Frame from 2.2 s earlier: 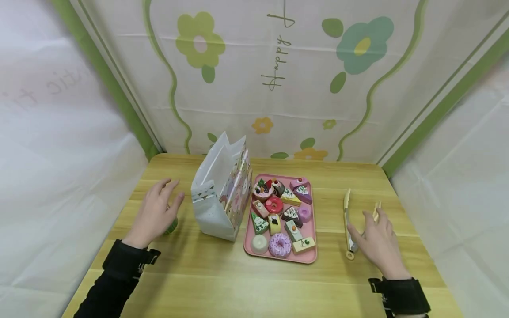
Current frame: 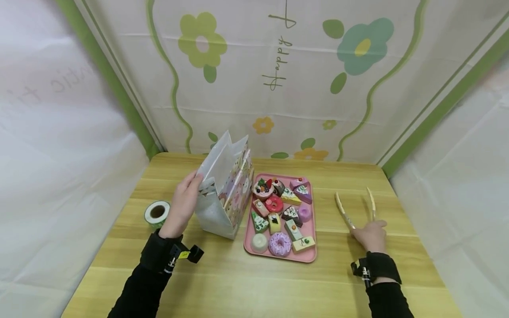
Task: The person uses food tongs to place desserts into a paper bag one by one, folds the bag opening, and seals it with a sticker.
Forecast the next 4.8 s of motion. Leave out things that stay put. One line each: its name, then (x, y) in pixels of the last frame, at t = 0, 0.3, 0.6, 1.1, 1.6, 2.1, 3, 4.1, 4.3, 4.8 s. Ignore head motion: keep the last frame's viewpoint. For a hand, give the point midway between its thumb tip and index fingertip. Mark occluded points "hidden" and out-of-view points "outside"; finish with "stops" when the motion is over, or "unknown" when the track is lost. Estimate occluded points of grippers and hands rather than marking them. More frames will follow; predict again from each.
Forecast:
cream-tipped food tongs: (360, 220) (360, 220) (360, 219) (345, 226) (340, 241) (341, 248) (341, 247) (341, 226) (341, 226) (336, 217)
yellow rectangular cake with green topping: (304, 244) (304, 244) (304, 244) (304, 244) (304, 244) (304, 244) (305, 241) (309, 208) (309, 207) (305, 195)
right hand: (370, 229) (366, 227) (368, 228) (351, 235) (348, 249) (349, 256) (349, 253) (353, 234) (352, 233) (347, 227)

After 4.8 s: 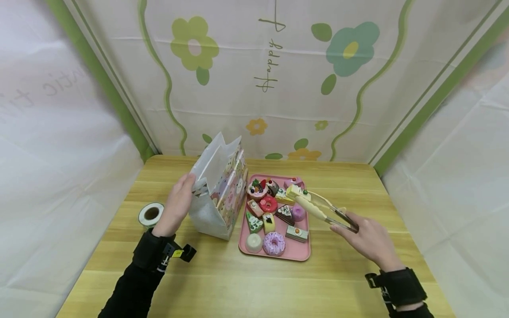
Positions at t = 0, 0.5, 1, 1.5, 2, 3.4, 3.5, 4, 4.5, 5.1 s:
cream-tipped food tongs: (328, 215) (315, 191) (287, 174) (262, 159) (249, 160) (269, 171) (275, 172) (298, 200) (321, 225) (332, 244)
yellow rectangular cake with green topping: (298, 194) (286, 169) (257, 151) (228, 138) (216, 148) hidden hidden hidden hidden hidden
right hand: (339, 225) (324, 203) (296, 186) (272, 168) (259, 168) (280, 179) (286, 184) (305, 215) (328, 243) (340, 257)

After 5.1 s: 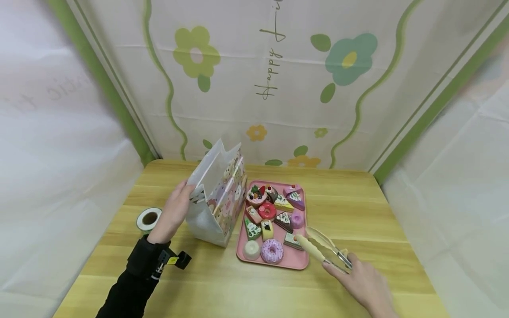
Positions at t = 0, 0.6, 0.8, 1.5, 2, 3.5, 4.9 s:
cream-tipped food tongs: (329, 254) (328, 254) (324, 254) (319, 256) (320, 256) (319, 257) (323, 246)
green layered cake with orange topping: (293, 241) (293, 241) (293, 241) (293, 241) (293, 241) (292, 241) (296, 224)

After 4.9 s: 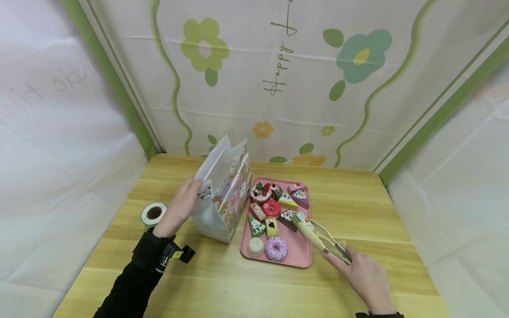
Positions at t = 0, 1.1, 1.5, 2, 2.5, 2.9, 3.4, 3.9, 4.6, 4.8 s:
cream-tipped food tongs: (328, 246) (321, 225) (315, 210) (299, 187) (276, 168) (251, 164) (252, 169) stops
green layered cake with orange topping: (303, 223) (297, 198) (289, 184) (269, 163) (243, 146) (217, 140) (224, 151) (229, 153) (225, 177) hidden
right hand: (336, 259) (328, 238) (322, 223) (307, 201) (287, 184) (259, 176) (260, 186) (265, 189) stops

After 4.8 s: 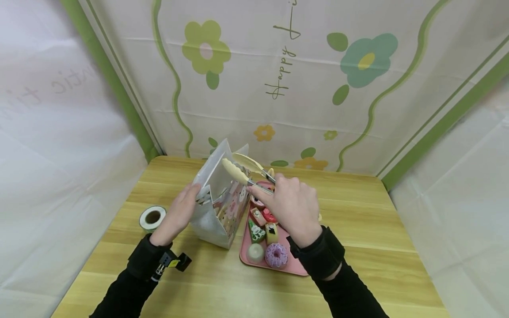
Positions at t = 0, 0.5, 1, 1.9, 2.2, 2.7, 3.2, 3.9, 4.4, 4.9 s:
cream-tipped food tongs: (255, 177) (263, 174) (293, 188) (304, 251) (302, 264) (303, 266) stops
purple sprinkled donut: (276, 255) (276, 255) (276, 255) (276, 255) (276, 255) (276, 255) (276, 255) (284, 255) stops
right hand: (265, 196) (270, 186) (298, 205) (309, 267) (309, 283) (311, 282) stops

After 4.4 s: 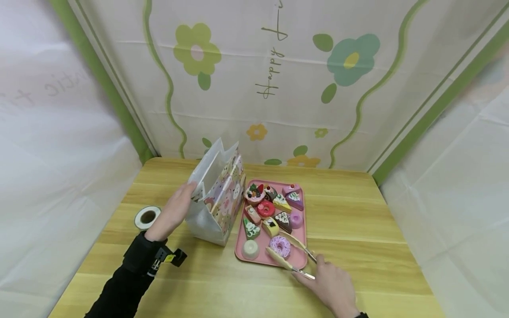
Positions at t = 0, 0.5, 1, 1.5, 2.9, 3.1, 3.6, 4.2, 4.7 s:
cream-tipped food tongs: (300, 260) (300, 259) (302, 255) (303, 243) (257, 171) (241, 164) (238, 173) stops
purple sprinkled donut: (280, 246) (280, 246) (281, 240) (279, 226) (229, 155) (213, 148) (214, 160) (218, 162) hidden
right hand: (307, 276) (307, 275) (308, 270) (308, 256) (266, 185) (250, 176) (244, 187) stops

